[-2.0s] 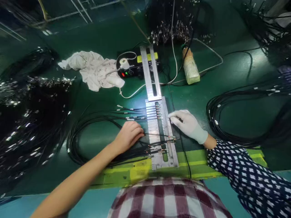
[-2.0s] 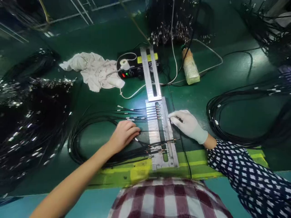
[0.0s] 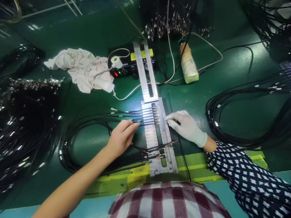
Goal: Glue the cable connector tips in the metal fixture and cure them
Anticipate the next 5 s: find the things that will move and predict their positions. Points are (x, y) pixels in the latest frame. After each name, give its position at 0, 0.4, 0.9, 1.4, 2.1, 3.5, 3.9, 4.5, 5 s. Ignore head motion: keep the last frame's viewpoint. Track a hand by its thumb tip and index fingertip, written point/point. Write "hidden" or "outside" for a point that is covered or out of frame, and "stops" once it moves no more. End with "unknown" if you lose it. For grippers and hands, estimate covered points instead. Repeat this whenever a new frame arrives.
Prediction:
bundle of black cables with metal tips: (77, 170) (77, 170) (77, 170) (77, 170) (75, 178) (76, 171) stops
black cable with metal tip: (142, 125) (146, 125) (150, 125) (151, 123) hidden hidden hidden hidden hidden
black cable with metal tip: hidden hidden hidden hidden hidden (151, 127) (151, 127) (143, 129) (149, 128)
left hand: (133, 130)/(141, 125) (137, 133)/(146, 125) (144, 137)/(150, 124) (146, 134)/(153, 124) (131, 147)/(136, 141) (144, 132)/(150, 128) (145, 133)/(152, 128) (134, 133)/(138, 130) (141, 137)/(149, 128)
right hand: (168, 120)/(165, 122) (168, 120)/(165, 121) (167, 120)/(164, 122) (163, 127)/(161, 119) (165, 152)/(162, 147) (172, 124)/(168, 125) (173, 126)/(166, 123) (170, 130)/(160, 128) (169, 129)/(160, 128)

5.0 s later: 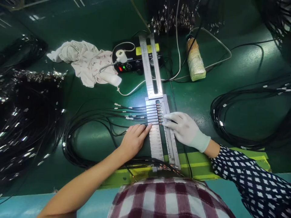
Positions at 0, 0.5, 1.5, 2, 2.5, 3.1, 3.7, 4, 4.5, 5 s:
bundle of black cables with metal tips: (81, 165) (79, 169) (81, 163) (81, 163) (81, 163) (81, 163) (79, 171) (81, 164) (78, 159) (78, 159)
black cable with metal tip: hidden hidden (154, 128) (154, 127) (154, 127) (153, 128) (147, 129) (147, 129) (147, 129) hidden
black cable with metal tip: hidden hidden hidden hidden hidden hidden hidden hidden (128, 140) (150, 136)
left hand: (144, 134)/(153, 125) (121, 168)/(125, 166) (144, 132)/(152, 127) (144, 131)/(152, 128) (147, 130)/(153, 128) (143, 135)/(152, 128) (141, 161)/(139, 158) (126, 159)/(129, 152) (117, 148)/(123, 144) (144, 139)/(149, 136)

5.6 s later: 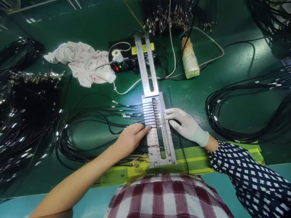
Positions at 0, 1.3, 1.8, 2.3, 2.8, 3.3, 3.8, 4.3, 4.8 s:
black cable with metal tip: hidden hidden (141, 155) (148, 133) (151, 130) (152, 130) (146, 131) hidden hidden
black cable with metal tip: hidden hidden hidden hidden hidden hidden (140, 153) (146, 137) (153, 134)
left hand: (142, 132)/(149, 127) (141, 143)/(144, 138) (138, 152)/(140, 150) (143, 137)/(146, 136) (147, 134)/(152, 132) (143, 138)/(152, 130) (134, 154)/(136, 154) (140, 142)/(144, 138) (145, 139)/(152, 133)
right hand: (170, 120)/(164, 120) (174, 125)/(167, 125) (173, 124)/(166, 123) (173, 124)/(166, 123) (173, 122)/(166, 122) (173, 122)/(166, 122) (174, 127)/(168, 125) stops

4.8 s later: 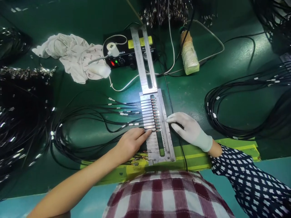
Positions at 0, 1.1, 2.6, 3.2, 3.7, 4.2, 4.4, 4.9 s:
black cable with metal tip: (151, 131) (143, 133) hidden hidden hidden hidden hidden hidden
black cable with metal tip: hidden (129, 157) (150, 134) (150, 135) (152, 133) (144, 136) hidden hidden
black cable with metal tip: hidden hidden hidden hidden hidden (137, 152) (132, 137) (150, 138)
left hand: (143, 137)/(151, 131) (121, 159)/(120, 162) (139, 140)/(149, 133) (139, 141)/(148, 134) (150, 138)/(158, 132) (131, 151)/(133, 151) (128, 143)/(131, 141) (146, 141)/(150, 141)

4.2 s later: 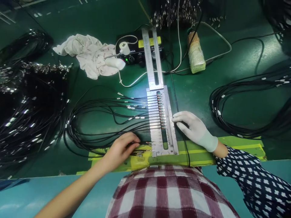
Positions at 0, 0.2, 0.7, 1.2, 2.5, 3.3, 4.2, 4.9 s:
black cable with metal tip: (142, 144) (139, 128) (156, 131) (156, 131) (151, 132) hidden hidden hidden
black cable with metal tip: hidden hidden hidden hidden (148, 144) (159, 135) (150, 135) hidden
black cable with metal tip: hidden hidden hidden hidden hidden hidden (138, 152) (152, 140)
left hand: (137, 142)/(139, 143) (134, 133)/(138, 132) (151, 133)/(155, 134) (153, 134)/(155, 134) (144, 141)/(149, 134) (151, 138)/(161, 134) (135, 154)/(138, 150) (140, 146)/(150, 139)

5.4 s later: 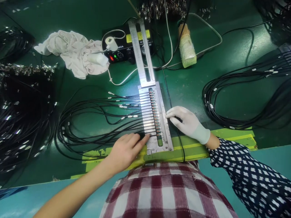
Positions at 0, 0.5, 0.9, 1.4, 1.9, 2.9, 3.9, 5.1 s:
black cable with metal tip: (151, 136) (150, 135) (148, 136) (144, 136) (144, 136) hidden hidden hidden
black cable with metal tip: hidden hidden hidden (123, 155) (132, 150) (150, 140) (146, 139) hidden
left hand: (139, 144)/(148, 135) (140, 144)/(148, 136) (135, 143)/(146, 135) (114, 159)/(117, 158) unknown

